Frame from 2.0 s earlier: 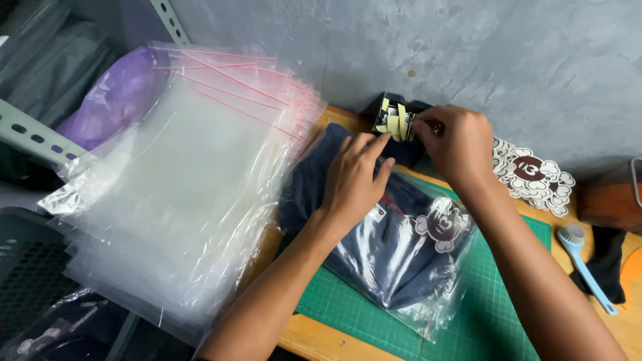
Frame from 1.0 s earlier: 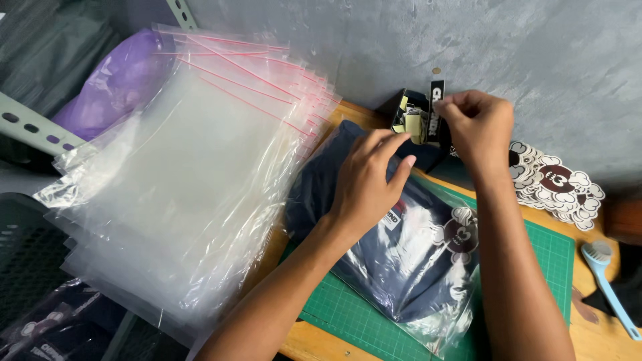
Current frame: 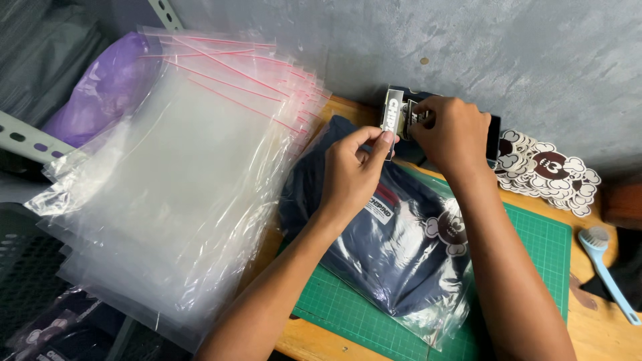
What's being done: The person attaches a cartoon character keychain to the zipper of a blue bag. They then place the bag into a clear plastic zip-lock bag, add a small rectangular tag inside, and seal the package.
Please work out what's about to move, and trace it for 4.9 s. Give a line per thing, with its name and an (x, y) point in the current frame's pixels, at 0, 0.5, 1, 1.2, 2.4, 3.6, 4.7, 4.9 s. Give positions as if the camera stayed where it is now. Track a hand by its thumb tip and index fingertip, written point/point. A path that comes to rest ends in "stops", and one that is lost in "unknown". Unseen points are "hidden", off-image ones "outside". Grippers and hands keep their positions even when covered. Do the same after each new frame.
clear zip-lock bag with blue pouch: (381, 229) (381, 229) (381, 229) (381, 229) (381, 229) (399, 231) (387, 234) (386, 233)
black rectangular tag with white lettering: (390, 122) (393, 123) (389, 126) (391, 126) (510, 272) hidden hidden hidden
black rectangular tag with white lettering: hidden hidden (411, 102) (427, 87) (521, 259) hidden hidden hidden
left hand: (389, 137)/(392, 144) (386, 138)/(388, 142) (389, 138)/(389, 141) (389, 138)/(391, 140) (495, 277)/(503, 268) (510, 298)/(493, 299) (477, 251)/(486, 210) (478, 249)/(485, 207)
right hand: (420, 124)/(416, 113) (420, 128)/(421, 112) (424, 107)/(422, 99) (444, 95)/(429, 85) (512, 260)/(519, 255) (520, 240)/(510, 231) (504, 234)/(516, 205) (507, 237)/(517, 204)

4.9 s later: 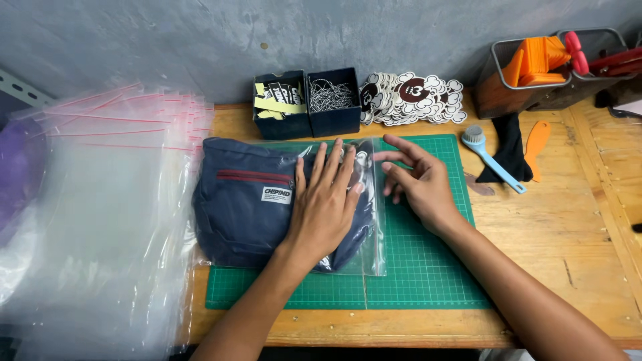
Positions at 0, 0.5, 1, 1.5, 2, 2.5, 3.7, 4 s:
clear zip-lock bag with blue pouch: (289, 206) (290, 205) (278, 209) (282, 210) (301, 204) (301, 203) (307, 204) (310, 205)
black rectangular tag with white lettering: hidden hidden hidden (313, 237) (335, 225) (336, 230) (336, 233) (339, 234)
black rectangular tag with white lettering: hidden hidden hidden (320, 231) (339, 223) (343, 223) (345, 228) (348, 226)
left hand: (360, 186)/(353, 149) (366, 184)/(366, 156) (356, 159)/(355, 140) (370, 155)/(361, 153) (385, 151)/(380, 137) (382, 137)/(385, 137) (395, 145)/(400, 142) (397, 144)/(400, 142)
right hand: (385, 166)/(385, 135) (382, 158)/(379, 140) (371, 167)/(366, 158) (380, 172)/(369, 161) (382, 175)/(385, 175) (380, 182)/(387, 177) (400, 154)/(399, 155) (402, 151)/(399, 152)

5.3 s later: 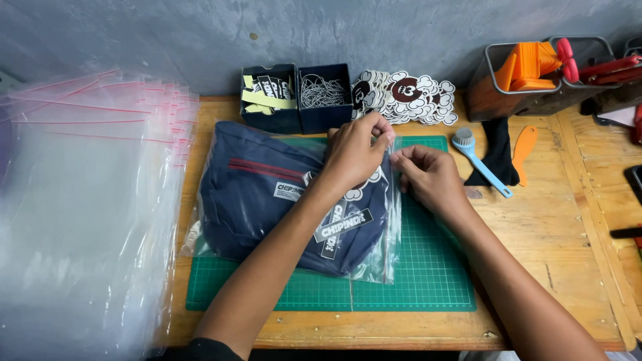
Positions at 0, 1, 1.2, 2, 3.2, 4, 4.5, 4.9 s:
left hand: (389, 135)/(393, 135) (390, 148)/(393, 146) (391, 151)/(394, 147) (393, 146)/(396, 147) (382, 123)/(387, 121) (380, 127)/(385, 126) (391, 144)/(397, 146) (395, 147)/(401, 149)
right hand: (394, 157)/(392, 161) (393, 162)/(391, 165) (396, 164)/(392, 171) (397, 163)/(396, 164) (386, 187)/(385, 188) (385, 186)/(384, 188) (399, 157)/(399, 161) (398, 157)/(399, 164)

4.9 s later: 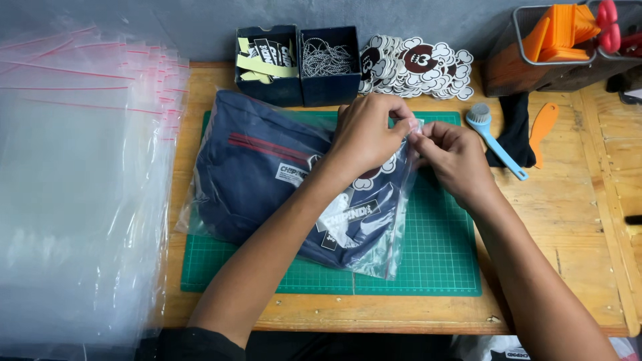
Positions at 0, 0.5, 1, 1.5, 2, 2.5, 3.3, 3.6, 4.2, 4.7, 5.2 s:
clear zip-lock bag with blue pouch: (301, 186) (299, 172) (299, 177) (298, 180) (297, 178) (297, 179) (298, 181) (301, 182) (301, 178) (293, 171) (286, 165)
black rectangular tag with white lettering: (335, 223) (340, 207) (338, 210) (335, 216) (333, 215) (332, 216) (335, 219) (336, 220) (339, 216) (333, 206) (327, 199)
black rectangular tag with white lettering: (349, 216) (351, 199) (348, 206) (347, 210) (346, 209) (344, 210) (344, 214) (347, 214) (348, 208) (341, 199) (337, 191)
left hand: (407, 123)/(413, 125) (401, 99)/(407, 97) (399, 128)/(406, 113) (398, 135)/(408, 119) (402, 125)/(409, 120) (403, 127)/(410, 118) (403, 121)/(410, 121) (407, 122)/(410, 129) (409, 111)/(406, 115) (396, 88)/(390, 95) (386, 77)/(384, 79)
right hand: (408, 134)/(408, 142) (398, 149)/(401, 142) (395, 143)/(399, 144) (395, 152)/(395, 149) (396, 154)/(397, 150) (397, 153)/(399, 150) (403, 141)/(405, 143) (404, 133)/(406, 135) (400, 147)/(402, 151) (388, 162)/(392, 167) (384, 171)/(388, 177)

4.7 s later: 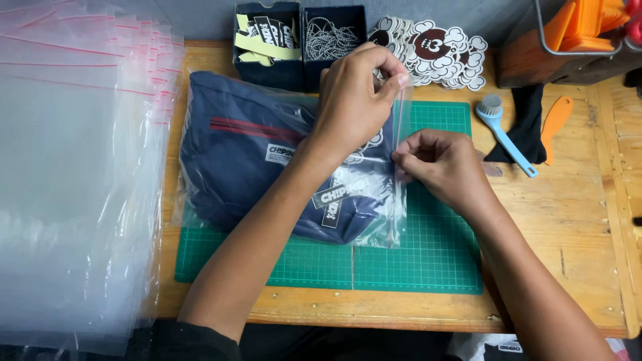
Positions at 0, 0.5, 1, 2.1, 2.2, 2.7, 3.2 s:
clear zip-lock bag with blue pouch: (293, 160) (286, 154) (282, 148) (307, 173) (303, 171) (299, 171) (298, 169)
black rectangular tag with white lettering: (334, 199) (328, 191) (325, 184) (337, 213) (337, 213) (336, 212) hidden
black rectangular tag with white lettering: (343, 192) (340, 183) (336, 176) (344, 208) stops
left hand: (407, 75)/(400, 82) (396, 63)/(394, 65) (383, 42)/(385, 52) (318, 172)/(287, 108) (320, 173)/(288, 106) (320, 176)/(290, 109) (316, 167)/(303, 111)
right hand: (394, 154)/(397, 159) (389, 163)/(393, 170) (384, 175)/(386, 180) (328, 201)/(325, 140) (327, 199)/(325, 141) (328, 197)/(319, 139) (327, 198)/(318, 141)

